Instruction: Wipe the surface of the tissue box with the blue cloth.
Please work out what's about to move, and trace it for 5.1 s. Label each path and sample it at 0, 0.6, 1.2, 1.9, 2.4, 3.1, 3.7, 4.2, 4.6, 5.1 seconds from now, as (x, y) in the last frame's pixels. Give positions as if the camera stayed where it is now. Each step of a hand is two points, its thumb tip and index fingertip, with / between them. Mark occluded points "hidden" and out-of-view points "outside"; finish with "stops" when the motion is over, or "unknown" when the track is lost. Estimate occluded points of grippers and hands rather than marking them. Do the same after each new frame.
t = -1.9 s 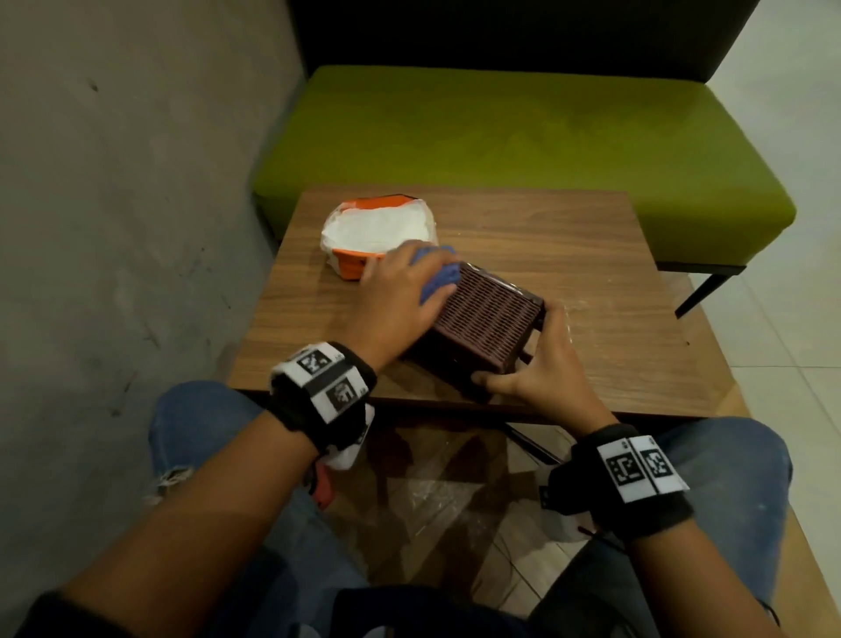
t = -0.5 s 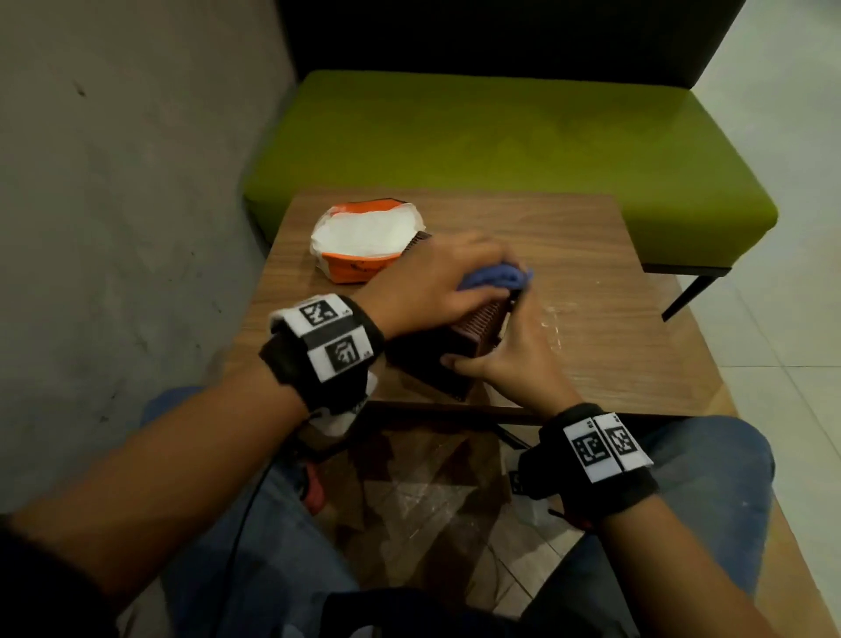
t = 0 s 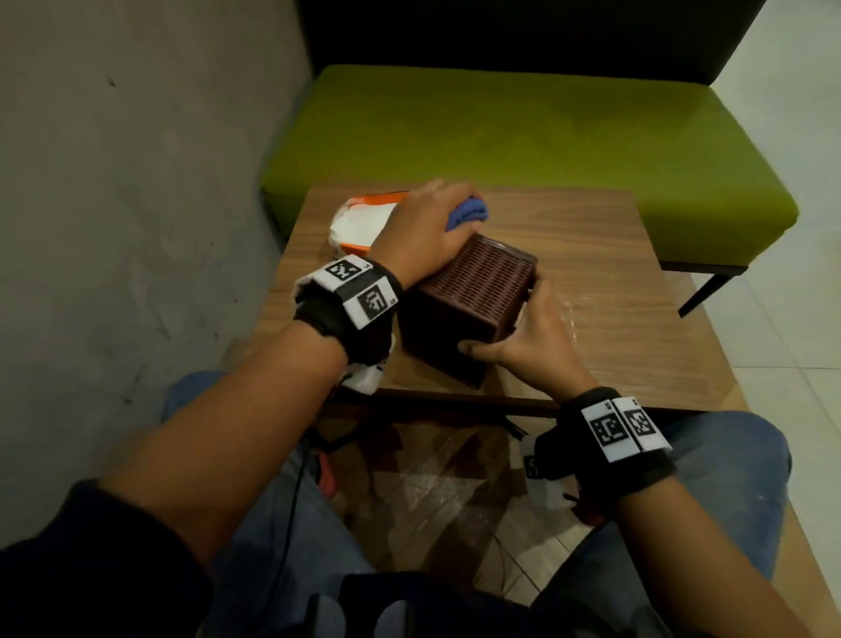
blue cloth: (467, 213) (508, 287) (470, 258) (399, 214) (511, 304) (424, 258) (514, 289) (343, 288) (482, 235) (433, 243)
brown woven tissue box: (468, 305) (445, 281) (486, 298) (451, 280) (436, 304) (470, 314) (435, 296) (439, 302) (428, 254) (489, 299)
left hand: (480, 223)/(482, 204) (539, 328)/(549, 306) (482, 280)/(488, 249) (419, 213)/(416, 196) (512, 330)/(522, 309) (432, 262)/(436, 246) (516, 312)/(530, 289) (347, 251)/(352, 248) (492, 275)/(508, 236) (445, 259)/(449, 231)
right hand: (463, 345)/(514, 266) (485, 347)/(496, 309) (464, 351)/(511, 277) (403, 293)/(479, 180) (459, 372)/(513, 295) (468, 372)/(519, 289) (461, 354)/(507, 285) (389, 340)/(446, 215) (439, 317)/(478, 236) (472, 356)/(549, 267)

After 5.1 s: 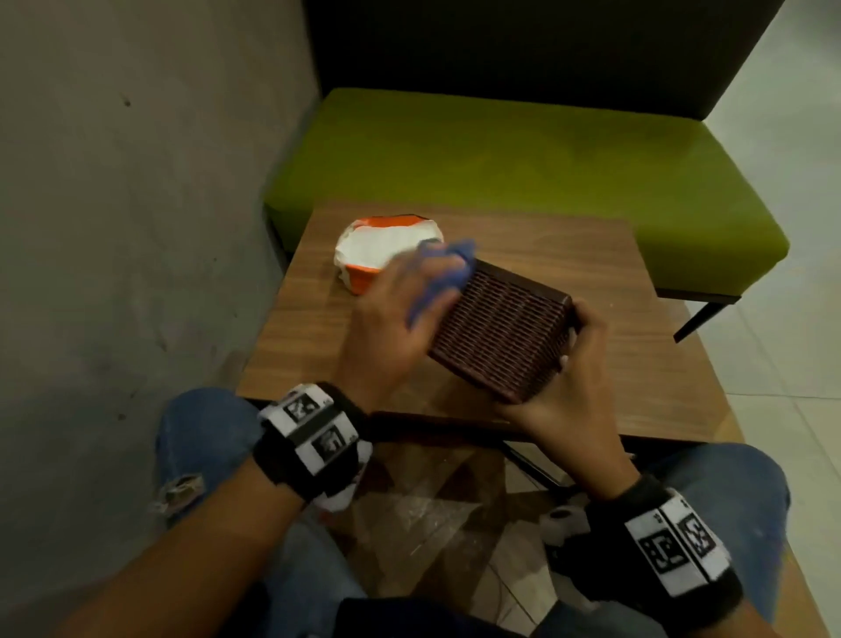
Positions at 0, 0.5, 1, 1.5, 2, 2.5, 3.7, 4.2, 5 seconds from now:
blue cloth: (440, 274) (525, 293) (506, 262) (468, 322) (407, 412) (425, 354) (484, 340) (503, 360) (514, 345)
brown woven tissue box: (494, 329) (474, 326) (509, 319) (514, 322) (475, 351) (497, 312) (562, 299) stops
brown grid-patterned tissue box lid: hidden hidden hidden hidden (482, 305) (500, 287) (535, 288) (530, 278) (542, 287)
left hand: (452, 290)/(457, 262) (533, 320)/(544, 282) (517, 270)/(519, 243) (479, 343)/(483, 314) (420, 294)/(451, 319) (459, 312)/(445, 282) (499, 358)/(496, 310) (515, 384)/(517, 335) (497, 366)/(524, 314)
right hand: (476, 386)/(553, 299) (451, 369)/(502, 302) (477, 358)/(543, 283) (490, 368)/(556, 291) (486, 395)/(501, 334) (573, 345)/(553, 341) (550, 302)/(583, 319) (549, 295)/(590, 312) (568, 294)/(581, 307)

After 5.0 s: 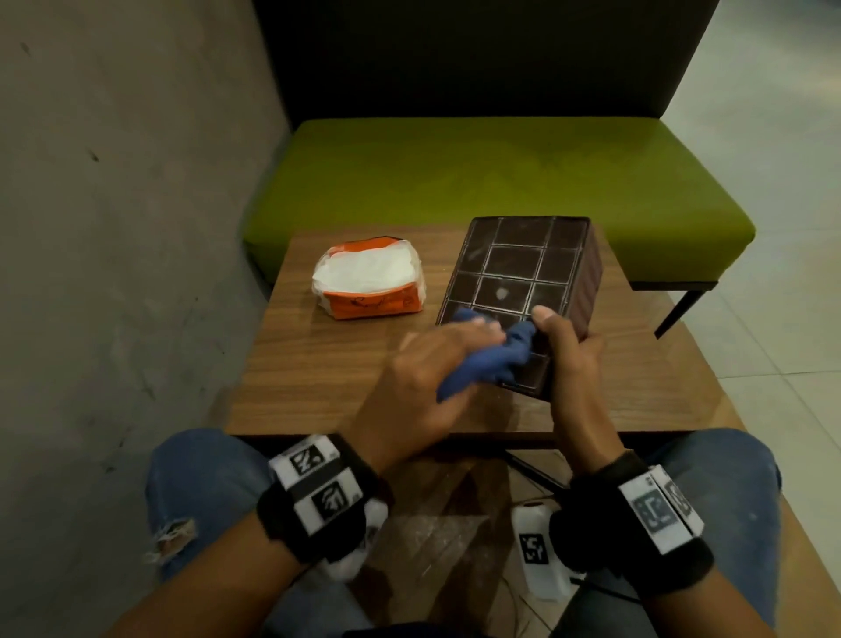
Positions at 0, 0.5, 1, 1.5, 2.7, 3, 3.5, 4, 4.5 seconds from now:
blue cloth: (488, 355) (462, 328) (458, 326) (401, 312) (350, 272) (443, 328) (418, 331) (444, 322) (437, 338)
brown woven tissue box: (528, 303) (528, 318) (534, 317) (485, 335) (501, 340) (512, 344) stops
brown grid-patterned tissue box lid: (511, 296) (503, 310) (502, 309) (485, 328) (494, 336) (507, 339) (490, 336) (483, 342) (486, 342)
left hand: (474, 378)/(494, 325) (488, 339)/(475, 313) (474, 334)/(462, 310) (426, 307)/(420, 290) (311, 229)/(343, 224) (443, 342)/(452, 291) (432, 347)/(424, 297) (438, 329)/(447, 292) (448, 346)/(453, 316)
right hand: (533, 301)/(553, 311) (516, 324)/(554, 331) (512, 324)/(559, 325) (521, 328)/(510, 332) (544, 345)/(587, 310) (549, 344)/(574, 314) (531, 339)/(584, 303) (512, 345)/(579, 296) (517, 342)/(597, 289)

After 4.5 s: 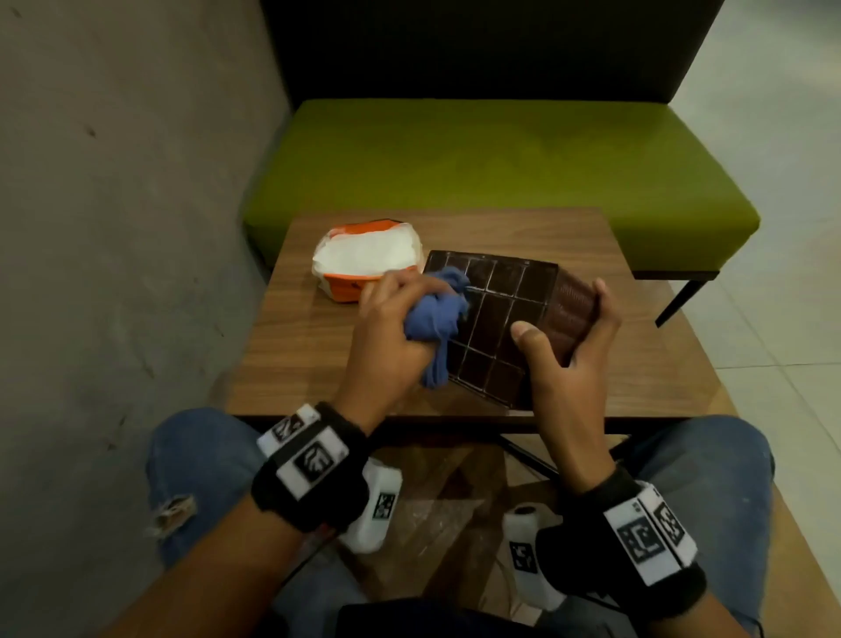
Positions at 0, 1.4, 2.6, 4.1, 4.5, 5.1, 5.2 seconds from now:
blue cloth: (438, 320) (477, 334) (500, 329) (459, 333) (413, 346) (500, 375) (434, 336)
brown woven tissue box: (510, 328) (506, 336) (492, 335) (506, 331) (508, 337) (505, 329) (515, 335)
brown grid-patterned tissue box lid: (486, 324) (482, 329) (476, 328) (495, 329) (502, 332) (500, 324) (504, 331)
left hand: (448, 328)/(453, 298) (479, 330)/(487, 310) (508, 331)/(519, 291) (458, 339)/(472, 299) (424, 357)/(423, 320) (493, 393)/(510, 345) (444, 339)/(446, 300)
right hand: (517, 323)/(599, 272) (501, 328)/(566, 285) (529, 325)/(564, 283) (544, 321)/(569, 287) (555, 329)/(578, 296) (557, 337)/(587, 309) (552, 344)/(592, 306)

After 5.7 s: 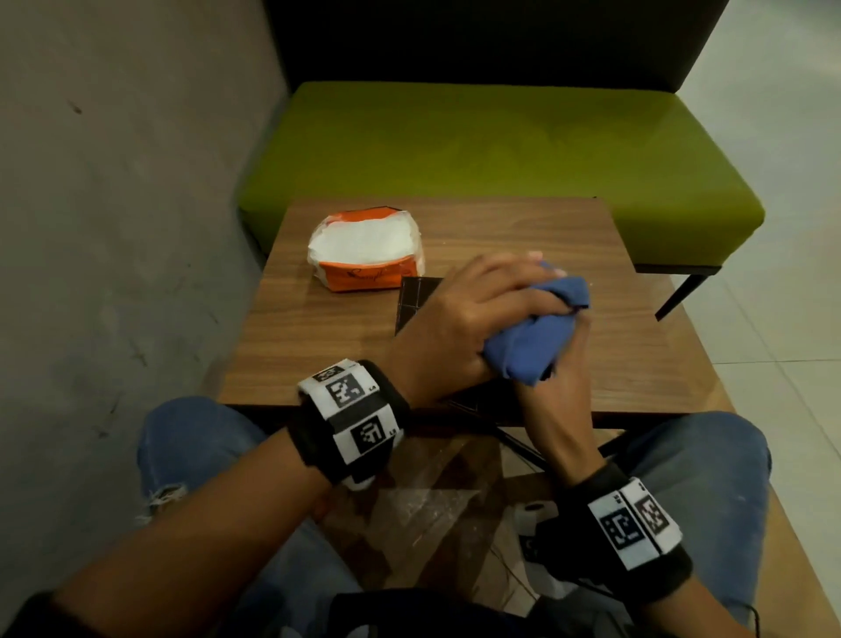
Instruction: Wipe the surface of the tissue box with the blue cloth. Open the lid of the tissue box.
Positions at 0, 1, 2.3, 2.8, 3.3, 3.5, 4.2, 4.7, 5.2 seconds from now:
blue cloth: (536, 329) (525, 361) (384, 345) (381, 326) (447, 320) (438, 306) (383, 337) (353, 327) (314, 342)
brown woven tissue box: (467, 335) (505, 300) (542, 307) stops
brown grid-patterned tissue box lid: (420, 300) (503, 283) (546, 287) stops
left hand: (540, 327)/(560, 296) (520, 357)/(541, 314) (373, 285)/(394, 278) (369, 274)/(399, 272) (367, 350)/(399, 308) (327, 312)/(343, 281) (380, 278)/(384, 265) (307, 294)/(316, 264) (293, 249)/(330, 221)
right hand: (492, 340)/(542, 298) (558, 307)/(581, 313) (495, 297)/(493, 300) (401, 316)/(424, 289) (545, 215)/(540, 221) (599, 192)/(601, 199) (442, 333)/(401, 359) (429, 314)/(447, 306) (359, 361)/(349, 330)

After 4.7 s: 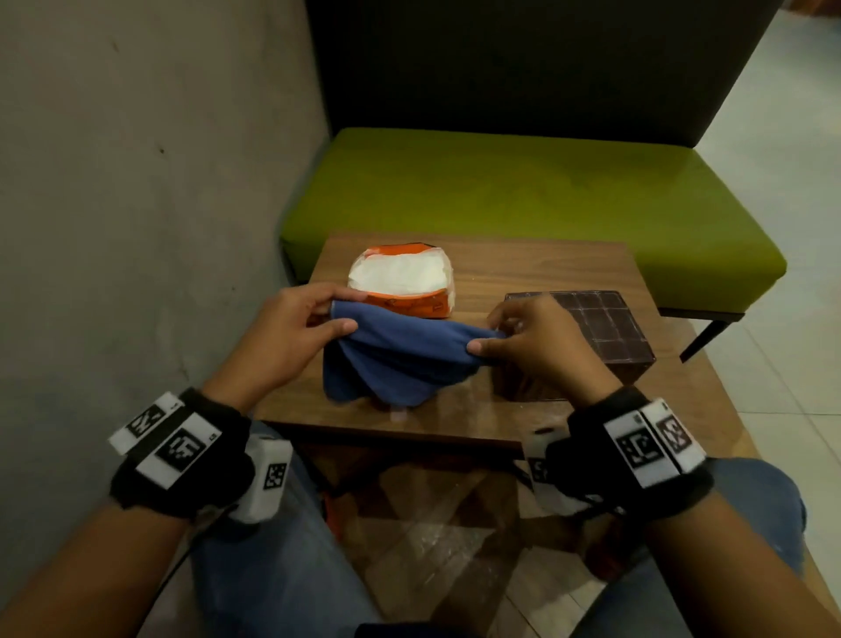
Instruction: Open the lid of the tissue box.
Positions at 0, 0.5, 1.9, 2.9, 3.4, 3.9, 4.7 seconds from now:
blue cloth: (398, 353) (365, 364) (404, 362) (380, 344) stops
brown grid-patterned tissue box lid: (589, 326) (589, 326) (589, 326) (589, 326) (589, 326) (569, 320) (612, 259)
left hand: (355, 320)/(366, 293) (353, 279)/(387, 256) (410, 375)/(408, 335) (535, 382)/(519, 278) (525, 382)/(523, 281) (526, 383)/(530, 287) (545, 267)/(543, 248)
right hand: (467, 344)/(484, 337) (402, 385)/(390, 356) (428, 370)/(425, 339) (574, 379)/(554, 292) (568, 377)/(551, 291) (567, 372)/(549, 293) (570, 364)/(585, 344)

